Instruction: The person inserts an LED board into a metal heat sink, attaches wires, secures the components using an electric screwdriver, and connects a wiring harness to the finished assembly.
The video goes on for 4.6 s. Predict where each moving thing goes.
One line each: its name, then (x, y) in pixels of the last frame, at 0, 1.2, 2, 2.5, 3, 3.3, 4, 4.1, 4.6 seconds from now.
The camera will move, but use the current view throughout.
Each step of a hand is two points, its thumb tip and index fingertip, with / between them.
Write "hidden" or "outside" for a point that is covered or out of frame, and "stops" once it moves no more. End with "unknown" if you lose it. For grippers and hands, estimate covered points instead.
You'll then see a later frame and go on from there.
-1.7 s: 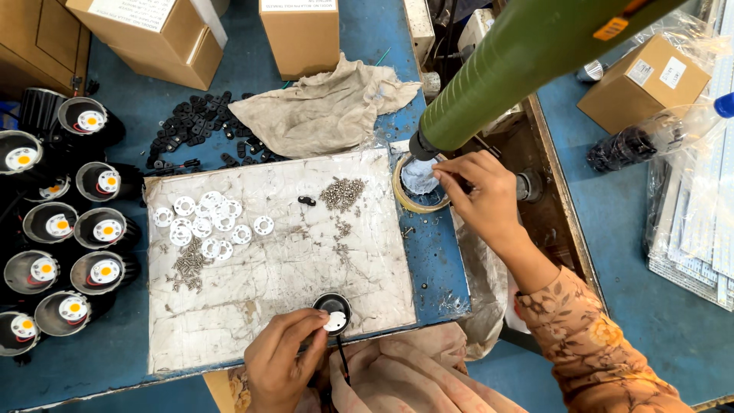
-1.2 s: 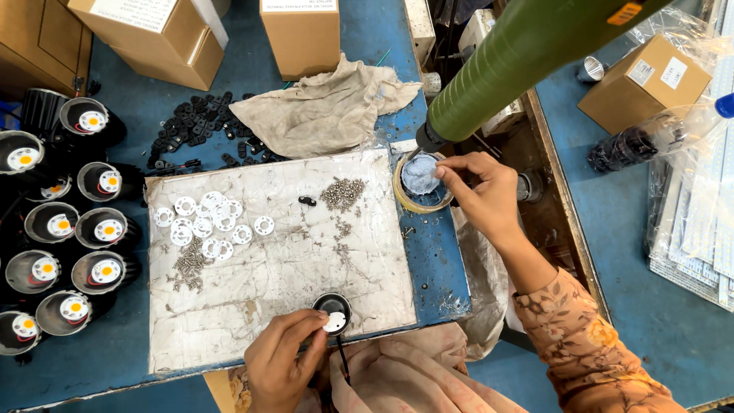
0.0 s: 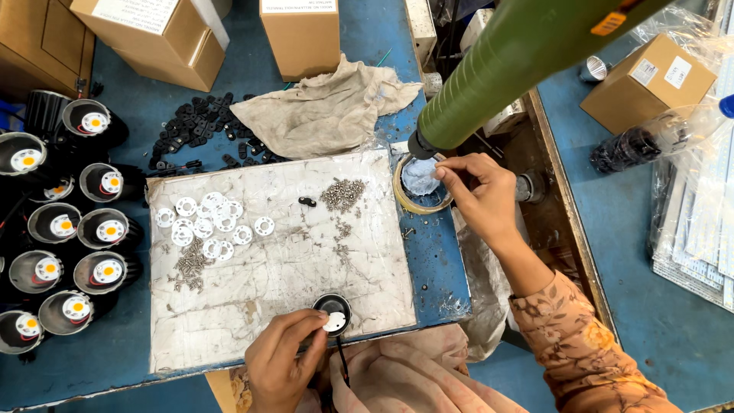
thin flat paste applicator strip: (431, 173) (428, 176) hidden hidden hidden (442, 168) (436, 189) (438, 186) (445, 172)
right hand: (440, 171)/(442, 164) (440, 175)/(440, 168) (428, 178)/(418, 177) (436, 203)/(421, 197) (456, 178)/(442, 177) (450, 177)/(450, 168) (445, 189)/(444, 182) (448, 187)/(448, 178) (461, 167)/(455, 162)

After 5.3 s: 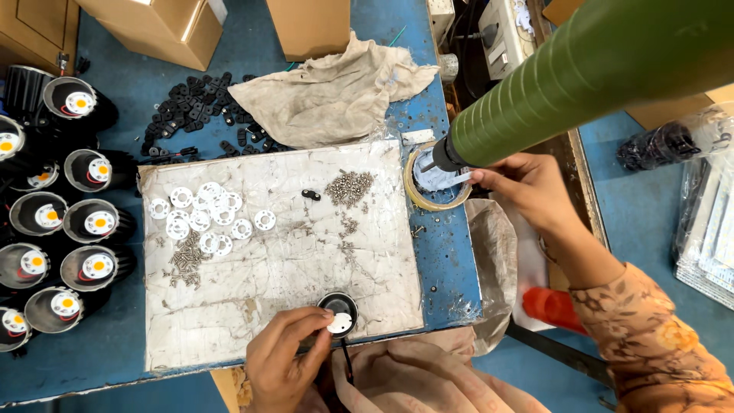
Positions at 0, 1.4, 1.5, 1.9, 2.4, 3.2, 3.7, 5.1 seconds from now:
round white LED board: (339, 322) (335, 321) (335, 320) (338, 321) (335, 321) (335, 322) (342, 323) (352, 331)
thin flat paste applicator strip: (456, 179) (468, 172) (460, 178) (465, 169) (459, 180) (456, 184) (470, 168) (379, 298)
left hand: (329, 325)/(322, 315) (323, 324)/(317, 315) (323, 324)/(317, 315) (327, 326)/(321, 316) (324, 326)/(317, 317) (324, 326)/(318, 317) (333, 328)/(326, 320) (342, 333)/(331, 337)
right hand: (479, 175)/(474, 163) (492, 172)/(487, 162) (482, 177)/(478, 167) (490, 171)/(485, 163) (480, 180)/(476, 171) (473, 189)/(475, 179) (493, 174)/(494, 163) (401, 288)/(396, 276)

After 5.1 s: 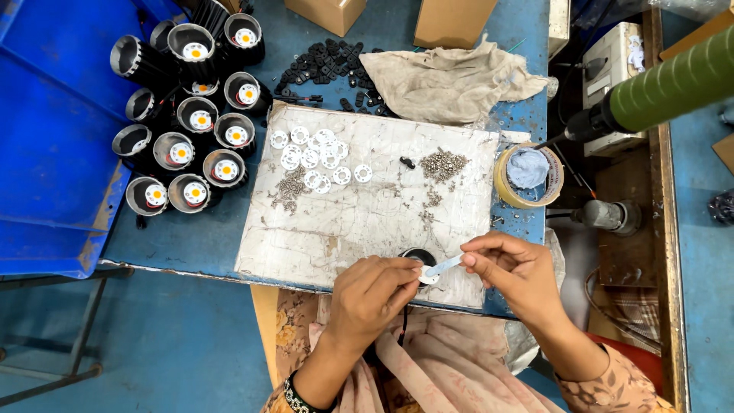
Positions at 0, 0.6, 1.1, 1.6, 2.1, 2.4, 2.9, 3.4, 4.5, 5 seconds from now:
round white LED board: (428, 275) (427, 274) (428, 276) (427, 275) (428, 277) (428, 277) (428, 277) (427, 275) (377, 270) (416, 268)
thin flat paste applicator strip: (445, 265) (450, 271) (451, 268) (446, 274) (453, 280) (447, 272) (449, 272) (459, 262) (543, 184) hidden
left hand: (416, 277)/(409, 274) (416, 276)/(408, 275) (417, 278)/(407, 276) (416, 276)/(407, 275) (418, 278)/(408, 276) (418, 279)/(408, 277) (418, 278)/(408, 279) (416, 278)/(406, 275) (369, 267)/(367, 261) (404, 268)/(406, 255)
right hand: (470, 261)/(466, 249) (470, 272)/(472, 264) (474, 267)/(476, 258) (475, 275)/(469, 273) (481, 275)/(477, 274) (478, 269)/(474, 268) (476, 270)/(476, 265) (491, 255)/(490, 249) (549, 194)/(560, 178) (450, 286)/(454, 261)

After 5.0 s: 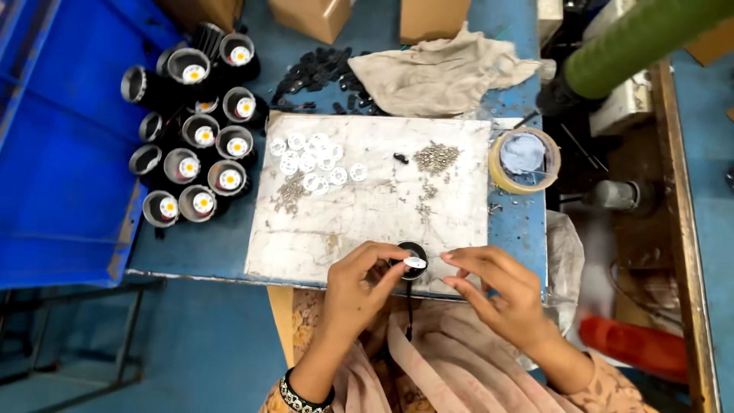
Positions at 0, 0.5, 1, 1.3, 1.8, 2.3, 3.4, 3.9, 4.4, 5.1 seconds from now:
black cylindrical heat sink: (409, 259) (409, 259) (409, 259) (412, 260) (412, 259) (411, 258) (414, 255) (424, 297) (439, 310) (440, 314)
round white LED board: (415, 263) (417, 264) (413, 255) (413, 257) (414, 255) (416, 256) (423, 252) (439, 296) (451, 315) (441, 317)
left hand: (404, 264)/(404, 251) (404, 267)/(404, 255) (406, 262)/(400, 253) (407, 264)/(396, 257) (407, 261)/(397, 255) (408, 264)/(401, 254) (387, 273)/(381, 258) (414, 328)/(422, 318) (424, 335)/(424, 334) (420, 336)/(414, 333)
right hand: (449, 279)/(450, 254) (426, 275)/(436, 258) (419, 289)/(442, 250) (408, 286)/(433, 245) (410, 284)/(426, 245) (428, 266)/(433, 249) (412, 287)/(417, 232) (419, 327)/(415, 268) (425, 339)/(431, 278) (426, 347)/(430, 280)

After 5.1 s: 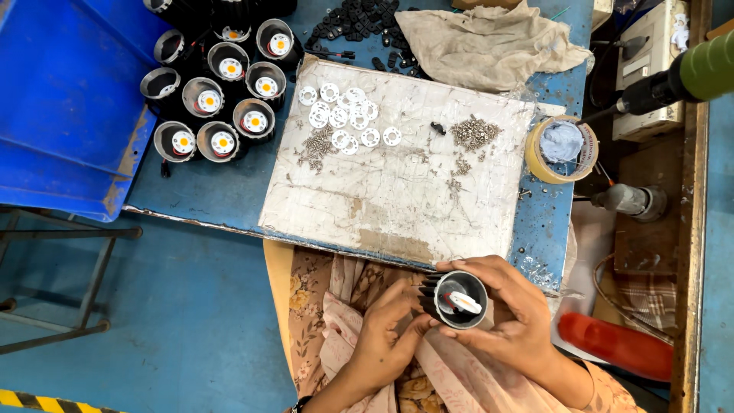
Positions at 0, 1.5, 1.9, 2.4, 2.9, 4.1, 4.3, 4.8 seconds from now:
black cylindrical heat sink: (458, 299) (448, 284) (442, 286) (480, 276) (434, 265) (468, 245) (437, 259) (438, 264)
round white LED board: (464, 302) (454, 287) (471, 294) (479, 283) (461, 273) (487, 246) (459, 265) (449, 265)
left hand: (430, 320)/(424, 316) (418, 293)/(420, 288) (434, 292)/(435, 278) unknown
right hand: (443, 331)/(458, 263) (438, 314)/(448, 247) (478, 320)/(484, 266) (489, 309)/(483, 255) (463, 301)/(463, 250) (465, 283)/(479, 221) (445, 299)/(453, 237) (428, 304)/(437, 240)

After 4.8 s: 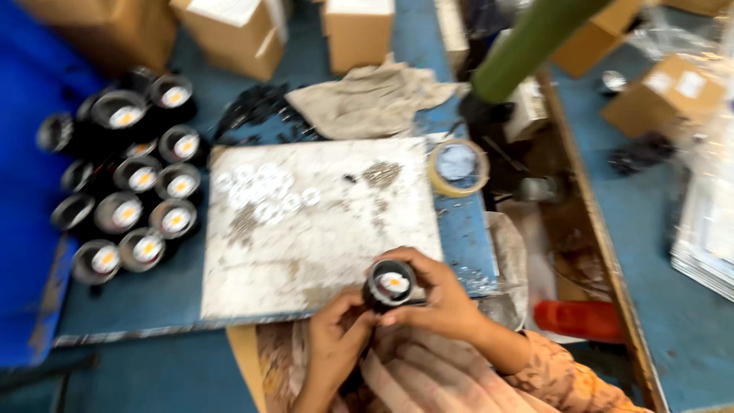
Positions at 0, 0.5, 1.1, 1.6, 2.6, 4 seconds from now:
black cylindrical heat sink: (389, 285) (404, 293) (416, 306) (418, 309) (402, 287) (400, 328)
round white LED board: (393, 282) (407, 294) (416, 307) (417, 311) (399, 290) (395, 319)
left hand: (372, 314)/(371, 309) (386, 307)/(385, 307) (400, 322)/(391, 324) (402, 326)/(390, 330) (408, 357)/(400, 317) (410, 369)/(383, 323)
right hand: (383, 324)/(378, 264) (375, 315)/(380, 275) (383, 330)/(388, 285) (383, 332)/(389, 289) (389, 319)/(377, 274) (391, 363)/(370, 308)

